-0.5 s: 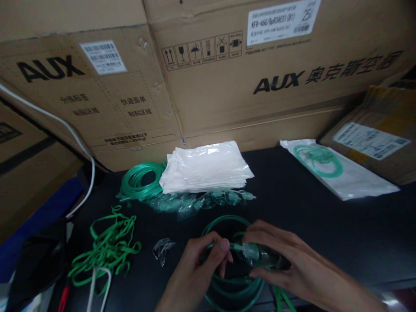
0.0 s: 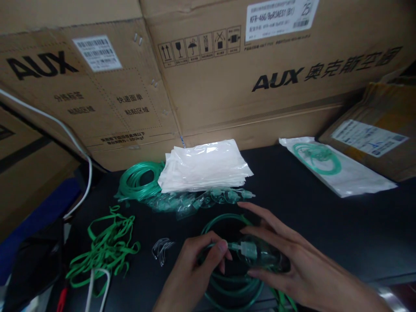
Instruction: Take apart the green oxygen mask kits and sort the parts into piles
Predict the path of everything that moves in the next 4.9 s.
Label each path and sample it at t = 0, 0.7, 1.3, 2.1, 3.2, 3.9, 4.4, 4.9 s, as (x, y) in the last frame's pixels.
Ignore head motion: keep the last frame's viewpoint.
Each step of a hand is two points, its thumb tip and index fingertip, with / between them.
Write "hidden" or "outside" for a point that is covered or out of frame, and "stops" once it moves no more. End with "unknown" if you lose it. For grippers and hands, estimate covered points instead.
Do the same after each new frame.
clear green oxygen mask with strap: (263, 255) (265, 263) (266, 261) (261, 254) (262, 269) (252, 262) (258, 269) (254, 263)
left hand: (228, 238)/(231, 264) (229, 242)/(230, 267) (232, 239)/(233, 273) (231, 241)/(233, 266) (236, 251)/(234, 281) (225, 244)/(232, 263) (233, 258)/(235, 282) (220, 251)/(234, 263)
right hand: (251, 269)/(236, 232) (255, 283)/(240, 257) (253, 272)/(238, 241) (242, 259)/(247, 270) (261, 277)/(242, 253) (240, 248)/(241, 270) (256, 278)/(238, 250) (243, 252)/(244, 273)

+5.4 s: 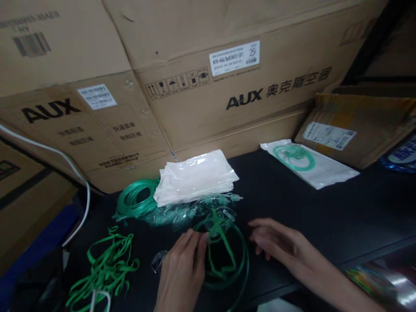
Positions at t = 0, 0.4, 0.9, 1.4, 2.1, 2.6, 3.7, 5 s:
clear green oxygen mask with strap: (220, 225) (214, 231) (231, 235) (241, 237) (253, 232) (235, 221) (277, 213) (284, 212)
coiled green oxygen tubing: (222, 256) (224, 257) (249, 267) (266, 285) (262, 290) (271, 279) (283, 264) (289, 267)
left hand: (204, 237)/(208, 245) (202, 247)/(198, 230) (215, 255)/(219, 244) (229, 258)/(232, 267) (230, 254)/(243, 245) (233, 245)/(229, 223) (250, 247)/(260, 230) (227, 175)/(221, 170)

